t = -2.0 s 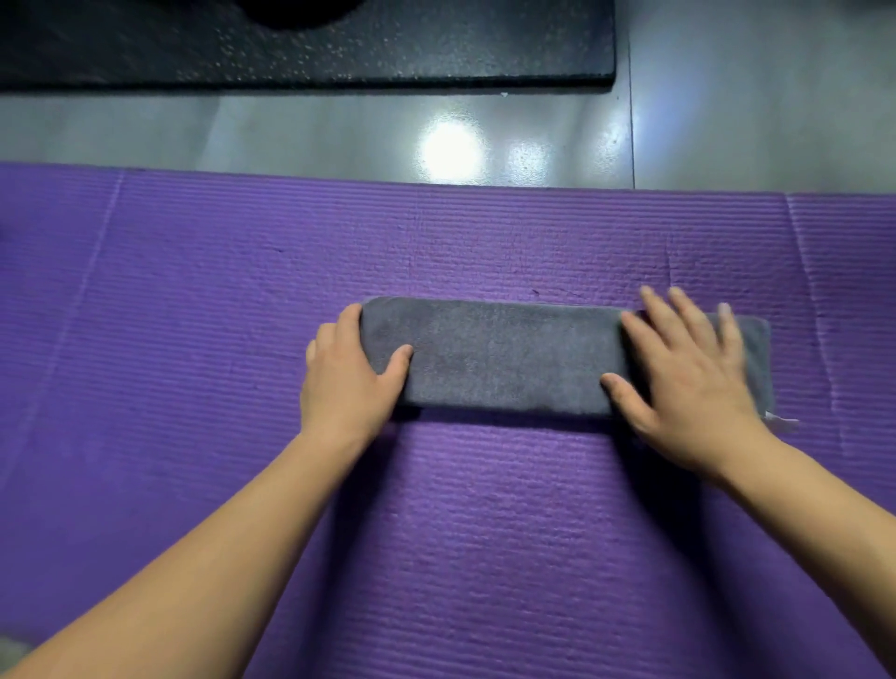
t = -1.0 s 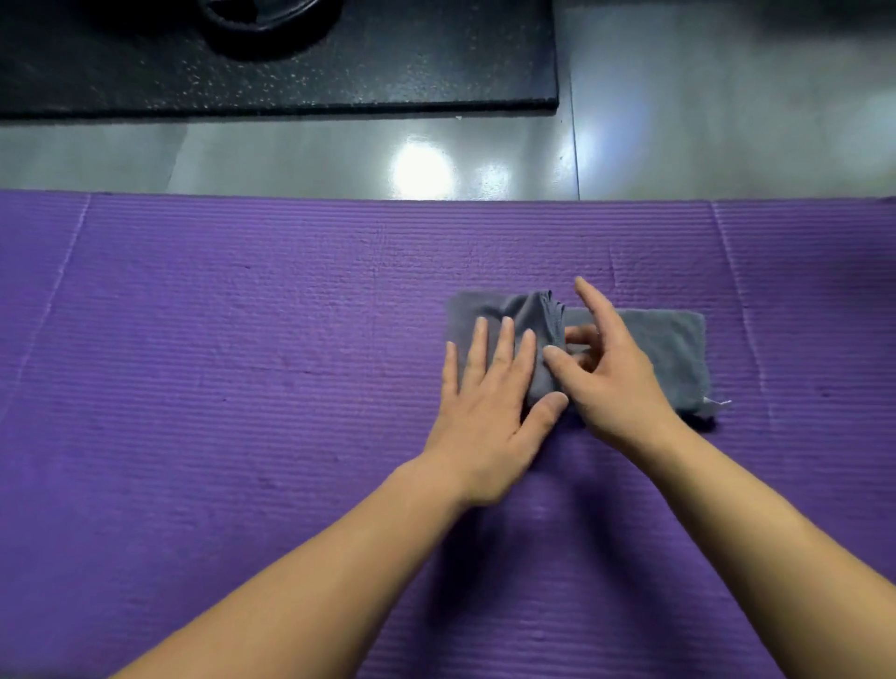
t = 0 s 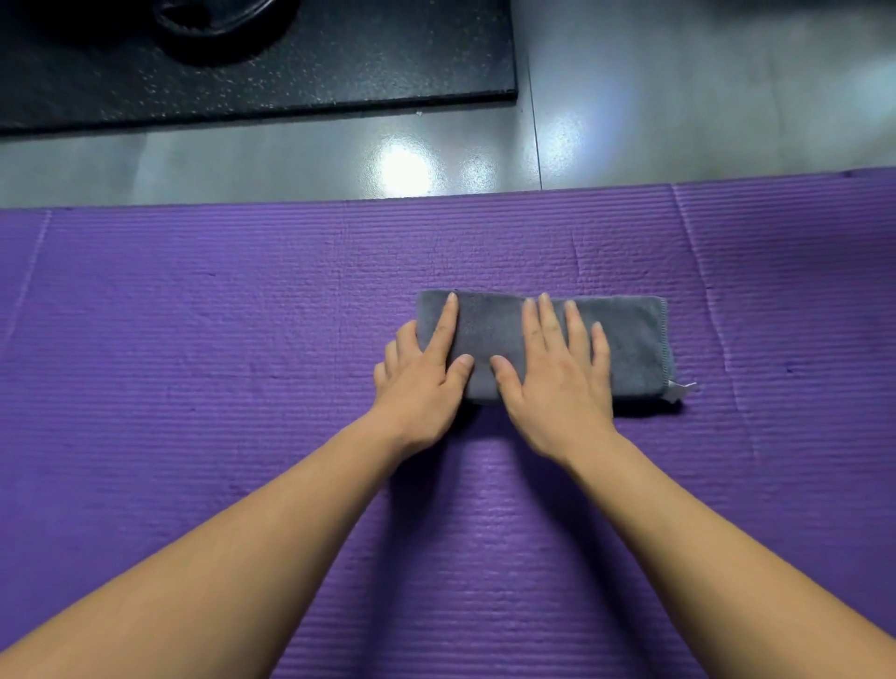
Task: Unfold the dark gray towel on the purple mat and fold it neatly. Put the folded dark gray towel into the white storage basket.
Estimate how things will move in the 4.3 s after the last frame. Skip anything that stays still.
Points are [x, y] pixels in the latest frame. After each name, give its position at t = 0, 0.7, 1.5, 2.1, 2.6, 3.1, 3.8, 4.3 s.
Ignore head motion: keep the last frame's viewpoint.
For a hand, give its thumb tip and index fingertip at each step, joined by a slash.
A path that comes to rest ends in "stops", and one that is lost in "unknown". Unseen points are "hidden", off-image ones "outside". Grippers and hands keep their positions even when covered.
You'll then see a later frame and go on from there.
folded dark gray towel: [543, 347] [546, 343] [535, 391] [537, 401] [528, 396] [348, 406] hidden hidden
left hand: [466, 352]/[450, 290] [457, 321]/[468, 342] [535, 414]/[514, 344] [548, 349]/[487, 361] [529, 361]/[473, 373] [281, 359]/[313, 388] unknown
right hand: [499, 358]/[532, 308] [494, 350]/[511, 321] [596, 336]/[534, 365] [570, 368]/[586, 385] [562, 369]/[570, 380] [374, 400]/[413, 336] unknown

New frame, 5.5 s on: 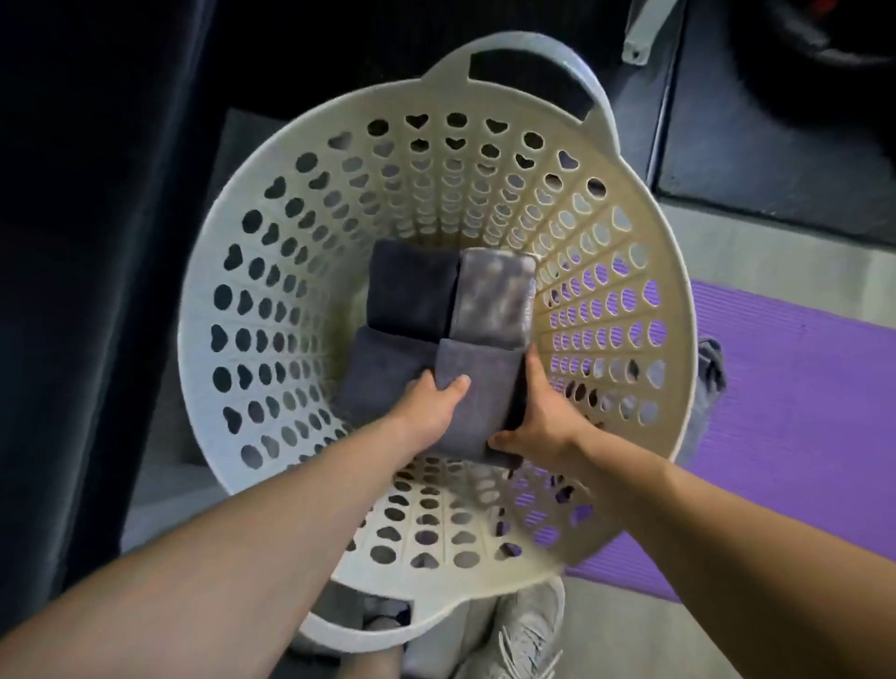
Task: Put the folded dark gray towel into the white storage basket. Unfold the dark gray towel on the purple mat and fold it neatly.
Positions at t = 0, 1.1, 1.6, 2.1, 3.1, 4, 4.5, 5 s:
folded dark gray towel: [477, 399] [467, 390] [460, 390] [485, 404] stops
dark gray towel with white logo: [707, 385] [707, 385] [707, 385] [707, 385] [707, 385] [649, 413] [798, 487] outside
left hand: [472, 367]/[455, 375] [451, 369]/[452, 338] [446, 366]/[448, 334] [458, 342]/[448, 316] [770, 507]/[735, 490] [645, 415]/[631, 403] [828, 479]/[827, 485] outside
right hand: [488, 436]/[538, 335] [490, 421]/[517, 342] [491, 411]/[509, 342] [511, 403]/[519, 380] [883, 639]/[885, 602] [652, 427]/[660, 419] [857, 503]/[851, 479] outside

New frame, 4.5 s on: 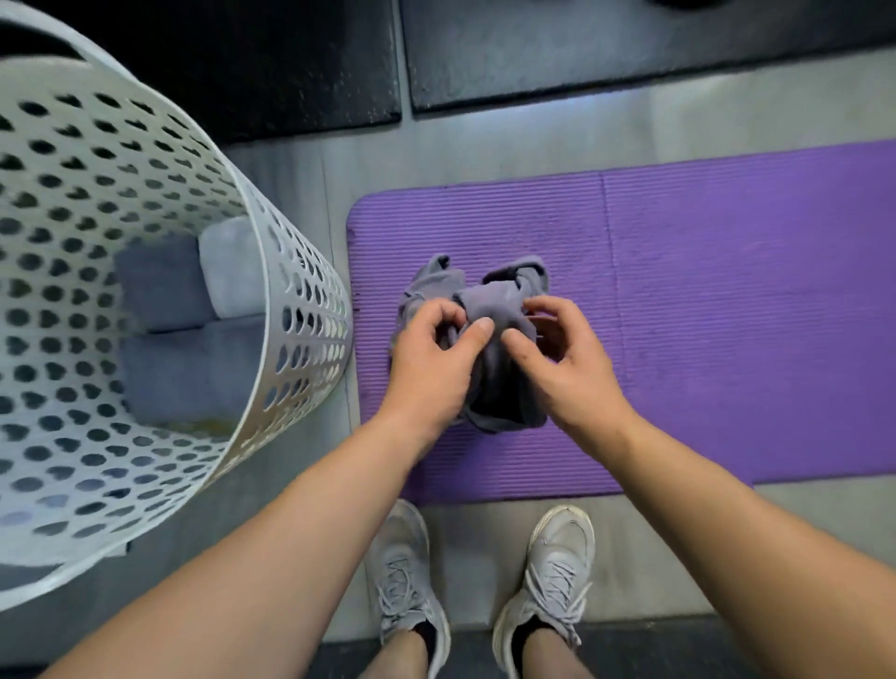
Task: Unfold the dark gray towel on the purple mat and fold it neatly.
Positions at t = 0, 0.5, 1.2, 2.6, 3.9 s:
dark gray towel with white logo: [497, 343] [740, 417] outside outside outside
left hand: [490, 324]/[470, 330] [739, 323]/[695, 340] outside outside outside
right hand: [506, 338]/[514, 317] [740, 368]/[713, 324] outside outside outside

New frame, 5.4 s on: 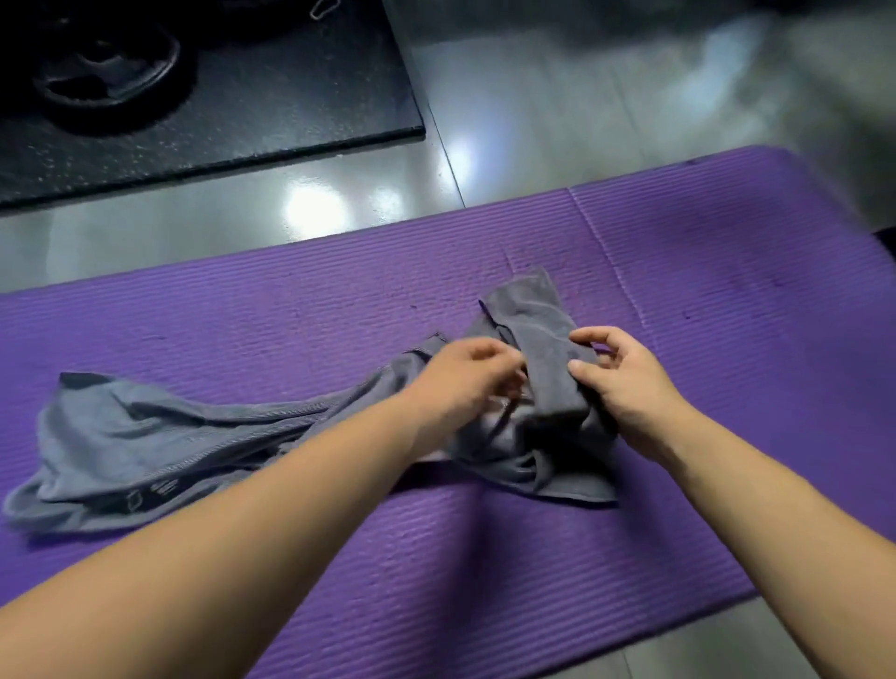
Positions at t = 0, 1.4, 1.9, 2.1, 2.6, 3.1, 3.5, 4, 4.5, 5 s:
dark gray towel with white logo: [385, 406] [441, 410] [470, 418] [455, 417] [448, 416] [406, 414] [414, 416] [408, 413] [391, 416] [398, 401]
left hand: [521, 355]/[525, 364] [539, 213]/[526, 220] [602, 230]/[557, 228] [535, 261]/[510, 269] [513, 260]/[505, 265] [349, 247]/[368, 275] [323, 334]/[312, 345] [332, 337]/[326, 344] [151, 373]/[148, 351] outside
right hand: [568, 369]/[568, 344] [634, 395]/[639, 420] [704, 390]/[730, 391] [630, 331]/[624, 321] [555, 254]/[562, 230] [546, 264]/[562, 233] [534, 269]/[564, 233] [349, 292]/[361, 297] [198, 300]/[195, 272] [242, 294]/[238, 288]

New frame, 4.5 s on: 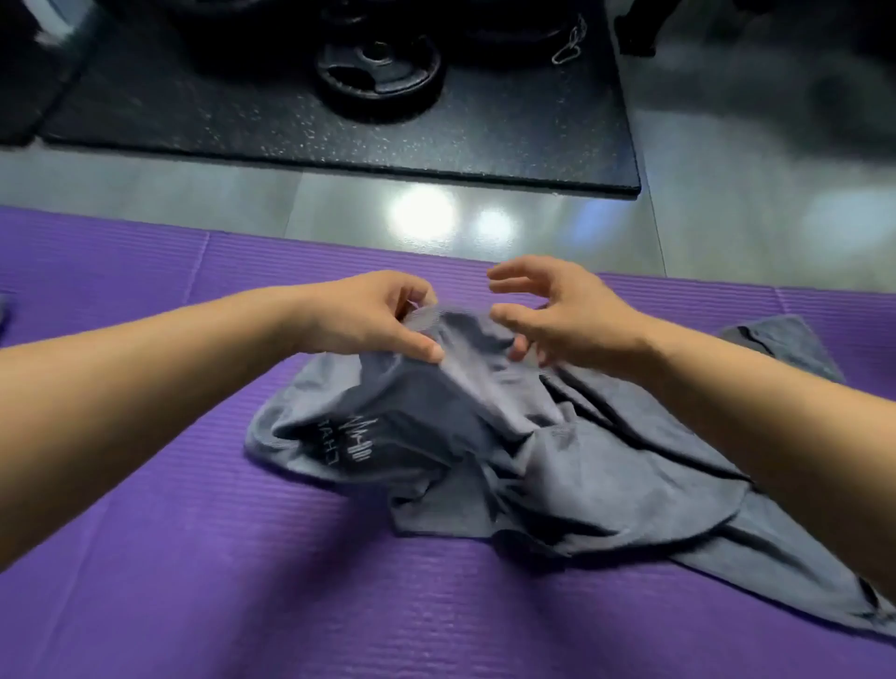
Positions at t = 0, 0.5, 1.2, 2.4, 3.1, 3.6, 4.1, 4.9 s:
dark gray towel with white logo: [539, 451] [552, 438] [536, 444] [486, 480] [483, 470] [447, 465] [462, 450] [462, 450]
left hand: [444, 364]/[427, 339] [295, 355]/[270, 340] [291, 396]/[288, 379] [106, 513]/[62, 560] [105, 550]/[86, 558] [49, 562]/[27, 571] [72, 538]/[12, 540] [496, 488]/[490, 405]
right hand: [493, 310]/[489, 283] [506, 310]/[506, 304] [249, 256]/[245, 261] [198, 271]/[204, 271] [197, 289]/[207, 271] [179, 258]/[170, 244] [349, 340]/[358, 304] [596, 579]/[594, 517]

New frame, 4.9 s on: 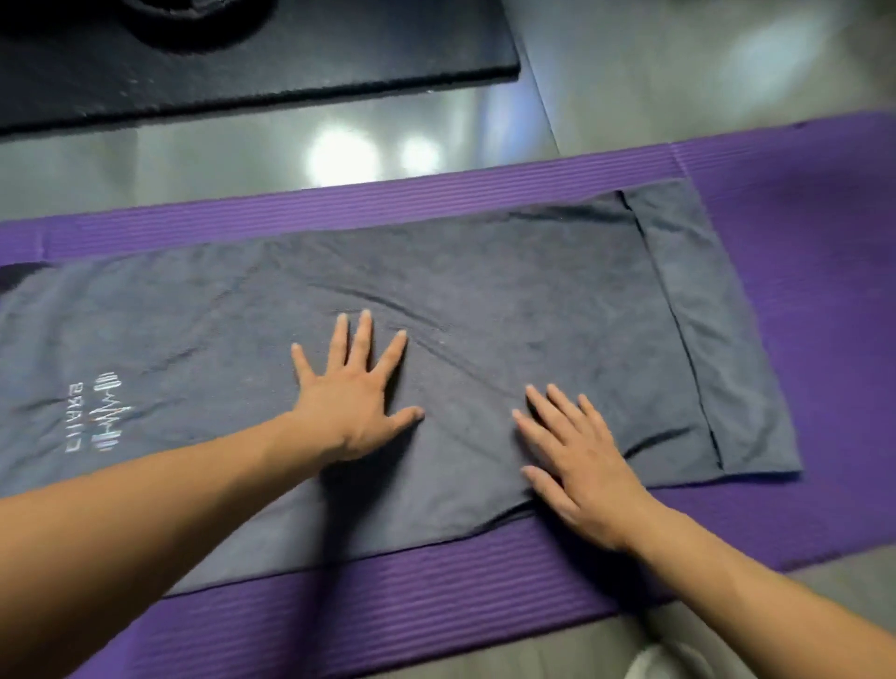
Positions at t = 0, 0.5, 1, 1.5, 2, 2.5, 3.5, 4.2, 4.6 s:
dark gray towel with white logo: [357, 385] [357, 385] [357, 385] [419, 373] [414, 387] [412, 378] [381, 380] [230, 447] [214, 444]
left hand: [421, 409]/[400, 331] [555, 435]/[551, 375] [616, 439]/[600, 375] [636, 445]/[604, 365] [572, 293]/[522, 234] [572, 284]/[521, 226] [169, 349]/[173, 350] outside outside
right hand: [527, 466]/[519, 411] [647, 490]/[654, 478] [777, 423]/[801, 421] [785, 443]/[811, 449] [669, 177]/[686, 175] [686, 168]/[687, 171] [333, 345]/[334, 332] outside [15, 265]/[26, 272]

